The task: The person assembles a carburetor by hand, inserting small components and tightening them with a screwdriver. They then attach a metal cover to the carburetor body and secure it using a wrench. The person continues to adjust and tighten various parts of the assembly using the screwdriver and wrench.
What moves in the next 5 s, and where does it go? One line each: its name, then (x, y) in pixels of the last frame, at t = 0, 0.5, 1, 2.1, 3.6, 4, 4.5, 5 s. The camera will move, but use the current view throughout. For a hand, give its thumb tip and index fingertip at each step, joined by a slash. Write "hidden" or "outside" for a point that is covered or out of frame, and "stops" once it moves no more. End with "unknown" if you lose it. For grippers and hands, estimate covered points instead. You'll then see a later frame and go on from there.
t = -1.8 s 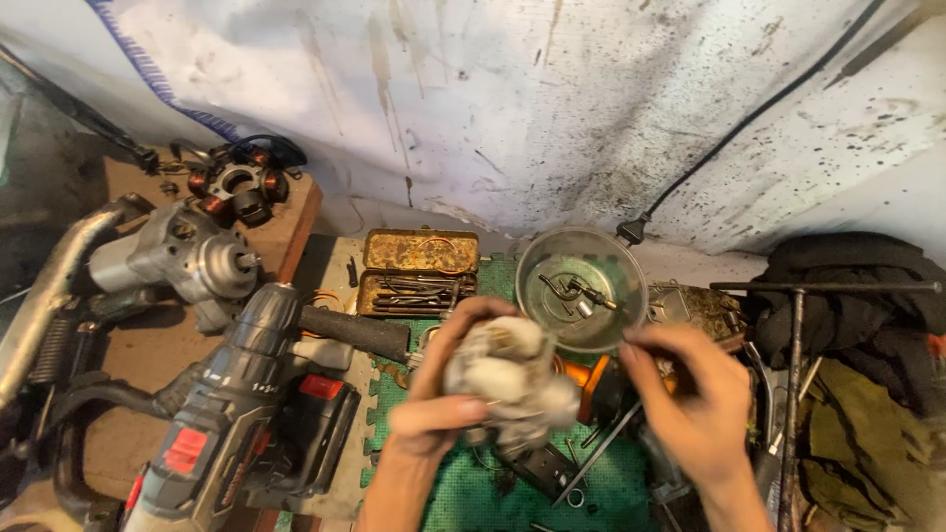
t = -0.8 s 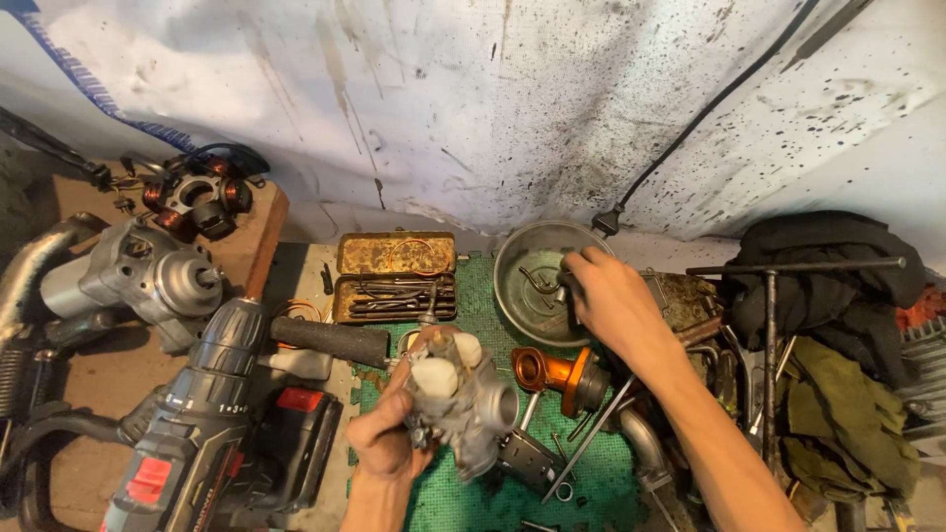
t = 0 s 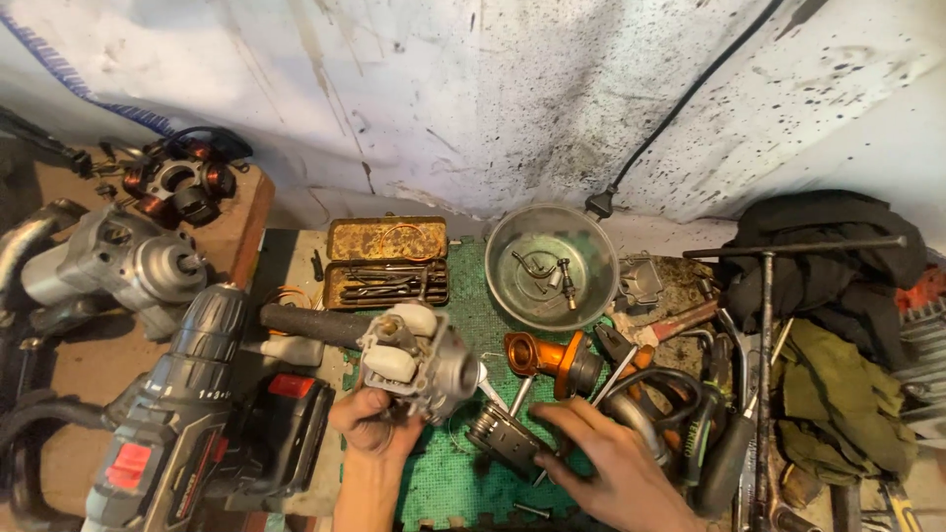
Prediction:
silver carburetor body with white floats: (415, 364) (446, 403) (356, 468) (537, 353) (464, 382) (455, 380) (452, 384) (451, 396)
silver float bowl cover: (639, 281) (639, 281) (639, 281) (639, 281) (572, 366) (560, 371) (557, 361) (545, 377)
left hand: (379, 394)/(404, 328) (420, 441)/(436, 340) (310, 516)/(353, 398) (518, 361)/(526, 290) (492, 439)/(446, 302) (486, 424)/(436, 299) (485, 415)/(438, 312) (481, 414)/(444, 324)
right hand: (540, 460)/(531, 409) (497, 478)/(497, 384) (457, 414)/(454, 362) (652, 310)/(697, 261) (572, 432)/(559, 329) (563, 437)/(545, 335) (560, 429)/(544, 325) (557, 431)/(526, 350)

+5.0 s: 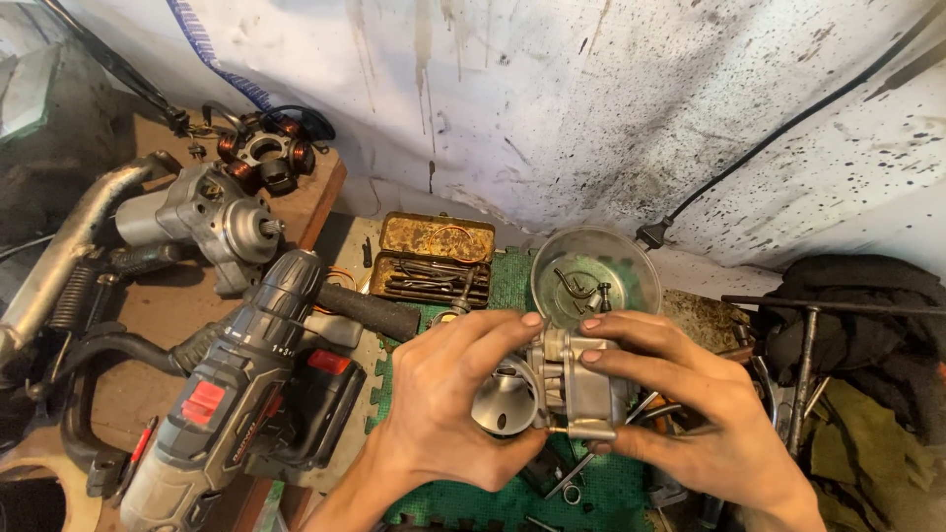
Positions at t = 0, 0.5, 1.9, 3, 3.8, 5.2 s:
silver carburetor body with white floats: (517, 387) (511, 394) (538, 401) (526, 409) stops
silver float bowl cover: (596, 387) (583, 390) (545, 293) (543, 296) (543, 307) (554, 328)
left hand: (536, 411)/(529, 316) (530, 414)/(529, 320) (484, 329)/(561, 333) (468, 341)/(534, 338) (462, 348)/(535, 335) (491, 330)/(561, 346)
right hand: (605, 441)/(590, 356) (586, 442)/(579, 358) (626, 329)/(589, 270) (615, 328)/(586, 275) (619, 344)/(589, 279) (596, 331)/(565, 293)

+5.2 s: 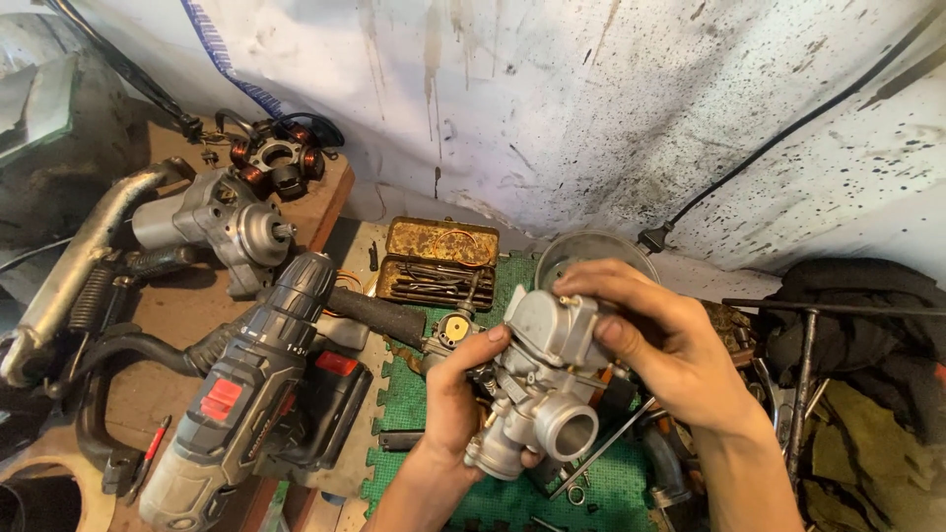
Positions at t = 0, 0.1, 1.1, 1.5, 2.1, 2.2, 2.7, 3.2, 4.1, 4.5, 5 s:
silver carburetor body with white floats: (532, 411) (528, 412) (521, 354) (570, 389) (580, 348) (576, 347) (577, 311) (601, 325) (589, 317) (540, 335) (504, 313)
silver float bowl cover: (556, 327) (555, 328) (591, 327) (585, 318) (589, 338) (580, 335) (585, 340) (622, 373) (571, 373) (524, 359) (487, 340)
left hand: (495, 327)/(564, 344) (492, 325)/(561, 342) (582, 376)/(542, 297) (545, 322)/(561, 291) (586, 395)/(573, 281) (579, 383)/(572, 277) (592, 375)/(583, 279) (625, 429)/(604, 298) (601, 420)/(572, 290) (533, 377)/(513, 281) (476, 333)/(496, 285)
right hand: (598, 327)/(568, 290) (600, 332)/(570, 295) (620, 391)/(629, 310) (555, 429)/(640, 268) (553, 363)/(599, 366) (545, 368)/(578, 361) (640, 296)/(582, 255) (659, 318)/(600, 281) (660, 271)/(598, 248) (625, 312)/(617, 272) (611, 320)/(599, 305)

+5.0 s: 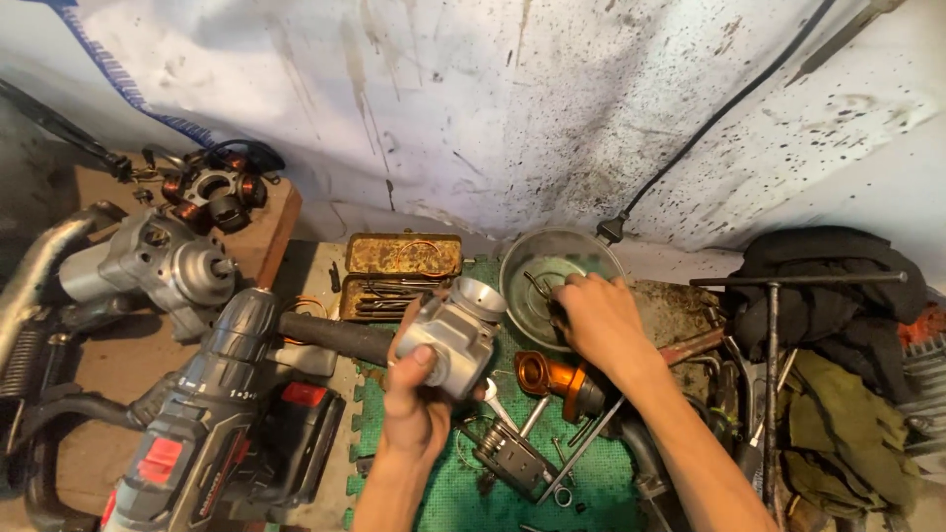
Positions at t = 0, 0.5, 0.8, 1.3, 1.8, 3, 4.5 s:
silver carburetor body with white floats: (455, 325) (466, 322) (478, 321) (476, 320) (456, 330) (475, 338) (497, 333)
silver float bowl cover: (440, 355) (456, 356) (480, 361) (485, 365) (461, 374) (474, 380) (499, 372)
left hand: (425, 350)/(448, 296) (449, 358)/(424, 298) (490, 375)/(427, 303) (509, 392)/(440, 292) (479, 396)/(419, 299) (489, 397)/(440, 309) (506, 376)/(461, 314)
right hand: (574, 316)/(561, 303) (613, 284)/(614, 271) (595, 363)/(592, 350) (553, 386)/(552, 376) (603, 324)/(607, 311) (569, 292)/(566, 275) (549, 349)/(550, 342)

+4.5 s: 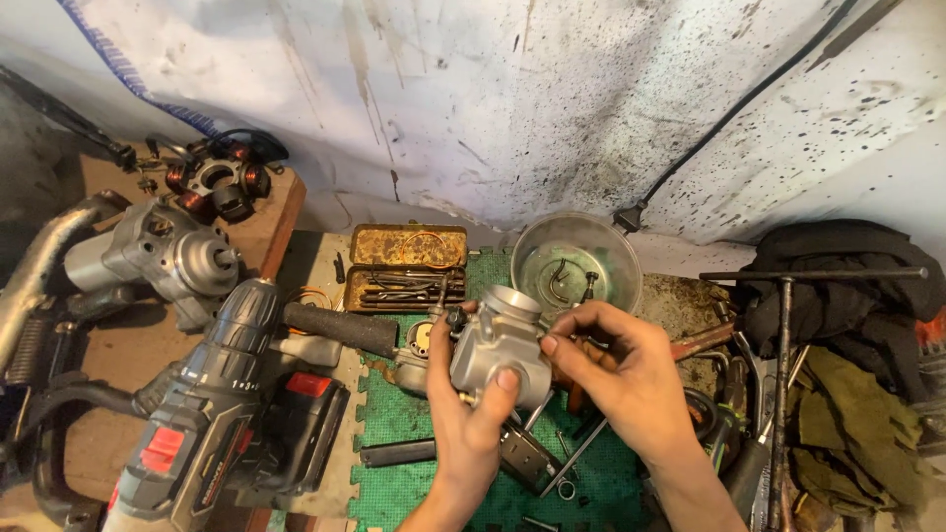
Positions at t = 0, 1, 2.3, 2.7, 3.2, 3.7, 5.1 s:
silver carburetor body with white floats: (500, 328) (506, 344) (520, 364) (506, 379) (506, 376) (511, 364) (519, 345)
silver float bowl cover: (501, 368) (500, 358) (520, 381) (502, 395) (502, 403) (509, 389) (520, 363)
small metal screw: (541, 337) (540, 331) hidden (537, 381) (542, 375) (546, 373) (559, 345)
left hand: (508, 372)/(465, 308) (477, 336)/(499, 320) (491, 362)/(477, 344) (471, 370)/(496, 356) (471, 384)/(462, 356) (475, 373)/(477, 346) (492, 343)/(480, 330)
right hand: (553, 345)/(554, 338) (550, 339)/(554, 320) (566, 369)/(571, 348) (546, 383)/(550, 362) (548, 387)/(552, 367) (554, 378)/(560, 359) (572, 352)/(575, 338)

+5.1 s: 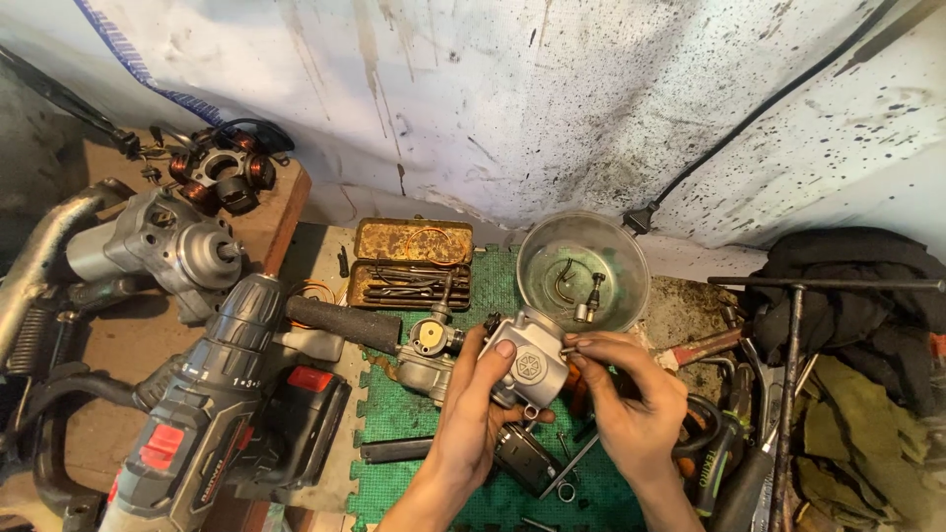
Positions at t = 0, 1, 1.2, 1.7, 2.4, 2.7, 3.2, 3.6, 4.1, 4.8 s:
silver carburetor body with white floats: (526, 347) (528, 355) (523, 357) (515, 375) (515, 355) (515, 352) (470, 308) (516, 323) (604, 365) (494, 272)
silver float bowl cover: (526, 366) (531, 382) (524, 381) (511, 406) (535, 407) (527, 396) (448, 346) (483, 356) (592, 410) (510, 314)
long screwdriver with black handle: (770, 442) (770, 442) (770, 442) (770, 442) (770, 442) (770, 442) (770, 442) (770, 442) (780, 436) (650, 445)
small metal screw: (568, 350) (571, 370) (568, 368) (555, 399) (577, 379) hidden hidden hidden hidden hidden
left hand: (499, 346)/(486, 330) (506, 364)/(483, 336) (497, 362)/(485, 330) (487, 388)/(475, 347) (555, 438)/(501, 337) (546, 420)/(496, 330) (407, 348)/(446, 285) (444, 346)/(506, 285) (582, 421)/(560, 329) (509, 352)/(442, 248)
right hand: (581, 357)/(585, 343) (580, 375)/(581, 357) (582, 376)/(583, 355) (561, 402)/(566, 379) (586, 394)/(588, 378) (578, 387)/(579, 369) (722, 380)/(734, 369) (787, 417)/(815, 427) (714, 488)/(762, 469) (641, 502)/(645, 449)

